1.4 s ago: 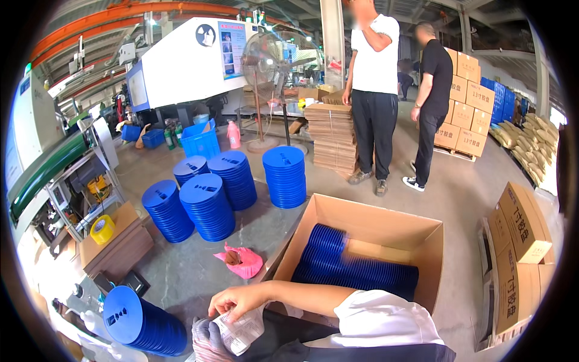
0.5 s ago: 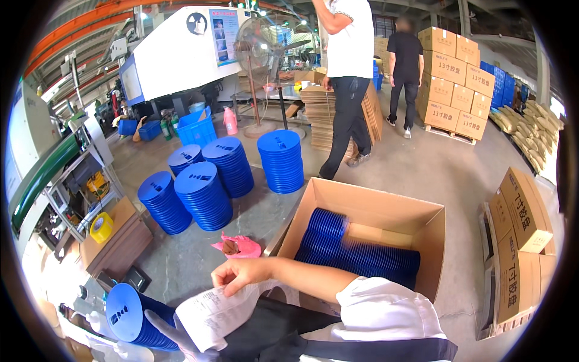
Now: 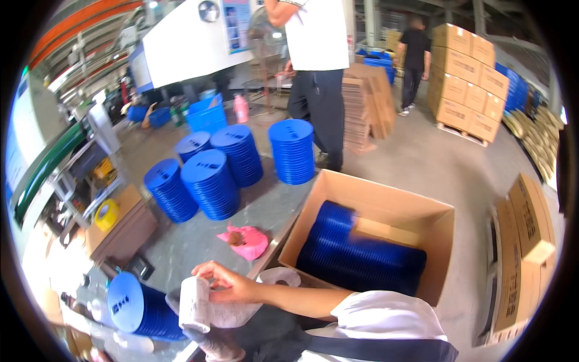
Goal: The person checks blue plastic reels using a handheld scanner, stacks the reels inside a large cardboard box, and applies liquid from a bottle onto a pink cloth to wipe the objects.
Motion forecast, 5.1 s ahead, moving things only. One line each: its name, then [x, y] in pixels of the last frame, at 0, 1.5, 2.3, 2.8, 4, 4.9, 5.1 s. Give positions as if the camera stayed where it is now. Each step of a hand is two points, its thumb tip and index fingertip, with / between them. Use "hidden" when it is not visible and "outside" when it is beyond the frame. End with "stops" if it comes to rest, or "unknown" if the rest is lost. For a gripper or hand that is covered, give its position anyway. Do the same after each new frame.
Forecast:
white printed label strip roll: [196, 304] [232, 321] [217, 327] [194, 312] [239, 324] [251, 318] [244, 321]
left hand: [181, 334]/[177, 298] [242, 342]/[242, 321] [235, 351]/[158, 325] [189, 341]/[152, 314] [240, 340]/[221, 317] [236, 330]/[229, 312] [236, 335]/[224, 318]
right hand: [210, 299]/[197, 277] [238, 324]/[226, 323] [231, 310]/[210, 303] [206, 305]/[193, 292] [234, 320]/[225, 318] [240, 323]/[234, 311] [234, 325]/[228, 313]

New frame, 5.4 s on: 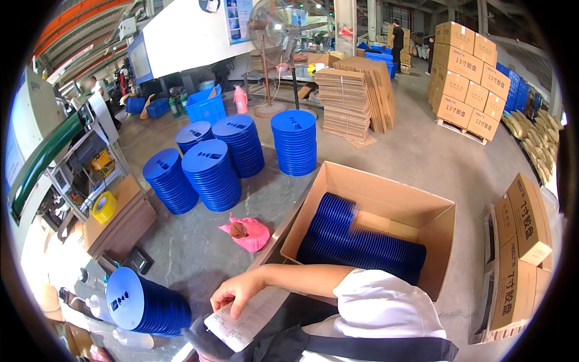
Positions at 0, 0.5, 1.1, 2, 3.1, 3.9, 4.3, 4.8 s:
white printed label strip roll: [237, 324] [236, 322] [214, 328] [233, 327] [237, 325] [239, 325] [214, 335] [214, 338]
left hand: [238, 342]/[204, 322] [235, 331]/[215, 316] [221, 331]/[158, 320] [226, 333]/[215, 318] [235, 338]/[214, 320] [232, 339]/[224, 321] [241, 346]/[155, 334] [244, 349]/[159, 335]
right hand: [236, 322]/[223, 317] [231, 322]/[226, 313] [222, 325]/[207, 319] [225, 325]/[217, 316] [225, 325]/[224, 318] [227, 324]/[217, 318] [225, 326]/[207, 323] [224, 332]/[211, 331]

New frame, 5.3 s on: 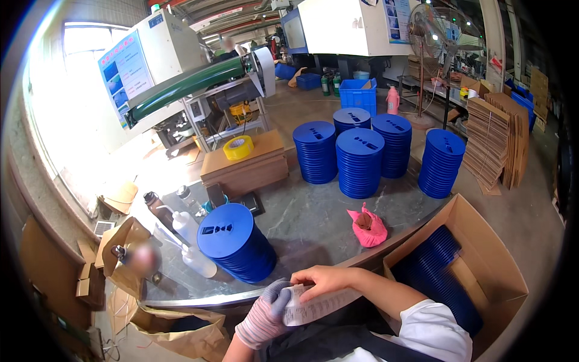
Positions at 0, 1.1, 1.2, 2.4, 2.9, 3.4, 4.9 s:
white printed label strip roll: [306, 306] [295, 302] [294, 301] [300, 300] [294, 303] [284, 303] [302, 303]
left hand: [300, 316]/[295, 288] [305, 322]/[245, 272] [305, 322]/[243, 271] [302, 311]/[276, 272] [306, 319]/[249, 275] [306, 305]/[260, 271] [293, 311]/[289, 286]
right hand: [303, 302]/[294, 292] [304, 293]/[293, 288] [304, 292]/[292, 287] [304, 288]/[301, 285] [306, 293]/[290, 283] [299, 293]/[289, 288] [301, 295]/[301, 290]

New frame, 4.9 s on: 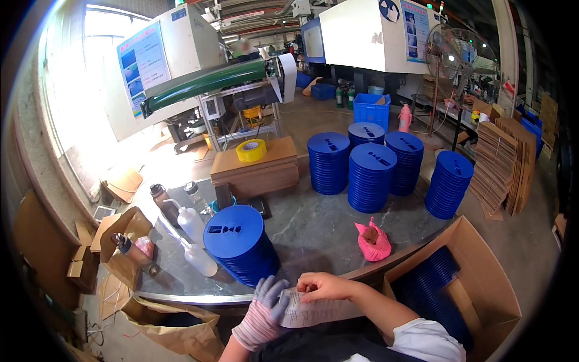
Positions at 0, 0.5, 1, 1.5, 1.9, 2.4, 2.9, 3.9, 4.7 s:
white printed label strip roll: [303, 310] [294, 313] [302, 312] [289, 310] [302, 310] [286, 306] [295, 290] [278, 324] [189, 298]
left hand: [292, 318]/[293, 292] [301, 326]/[245, 280] [300, 330]/[278, 284] [307, 323]/[251, 275] [291, 319]/[288, 295] [287, 312]/[247, 268] [273, 296]/[277, 272] [244, 339]/[255, 312] [178, 295]/[175, 290]
right hand: [302, 302]/[303, 298] [306, 304]/[291, 294] [304, 304]/[303, 301] [305, 303]/[293, 295] [301, 301]/[301, 297] [296, 295]/[293, 292] [296, 271]/[295, 271] [293, 314]/[288, 309] [271, 307]/[268, 299]

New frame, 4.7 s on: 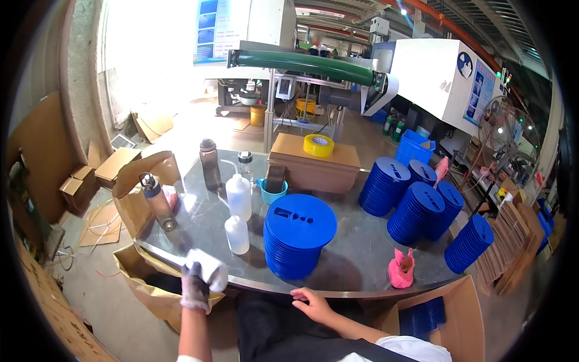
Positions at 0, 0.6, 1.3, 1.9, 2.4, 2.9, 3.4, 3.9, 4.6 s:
white printed label strip roll: [207, 269] [203, 239] [205, 235] [217, 224] [224, 210] [194, 203] [282, 291] [319, 297] [356, 274]
left hand: [198, 263]/[192, 255] [202, 236]/[191, 244] [214, 245]/[185, 230] [218, 215]/[189, 195] [229, 218]/[215, 216] [196, 219]/[184, 196] [275, 322]/[264, 286] [307, 326]/[312, 289] [305, 314]/[298, 272]
right hand: [294, 303]/[292, 294] [328, 296]/[327, 290] [328, 297]/[326, 292] [335, 299]/[332, 291] [325, 300]/[323, 292] [320, 301]/[318, 289] [293, 320]/[301, 286] [338, 297]/[336, 283] [414, 251]/[414, 237]

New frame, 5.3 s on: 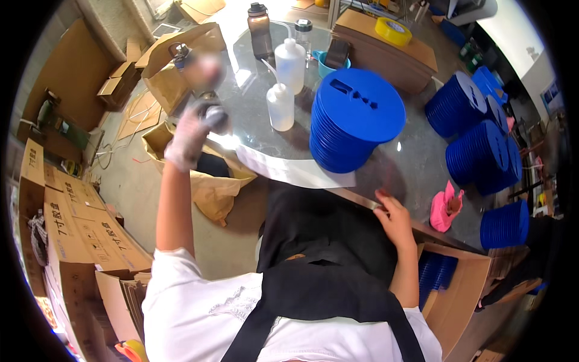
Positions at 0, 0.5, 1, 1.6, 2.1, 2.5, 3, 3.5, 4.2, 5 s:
white printed label strip roll: [226, 136] [207, 49] [240, 90] [243, 87] [244, 91] [245, 76] [242, 87] stops
left hand: [223, 114]/[220, 103] [233, 85]/[218, 74] [254, 118]/[238, 104] [253, 121]/[235, 100] [249, 124]/[221, 98] [244, 99]/[217, 82] [238, 108]/[209, 96] [286, 216]/[262, 191] [297, 216]/[282, 190] [296, 213]/[279, 185]
right hand: [377, 211]/[379, 193] [315, 217]/[309, 203] [292, 205]/[283, 193] [294, 207]/[286, 196] [312, 221]/[304, 210] [322, 224]/[316, 213] [315, 219]/[308, 208] unknown

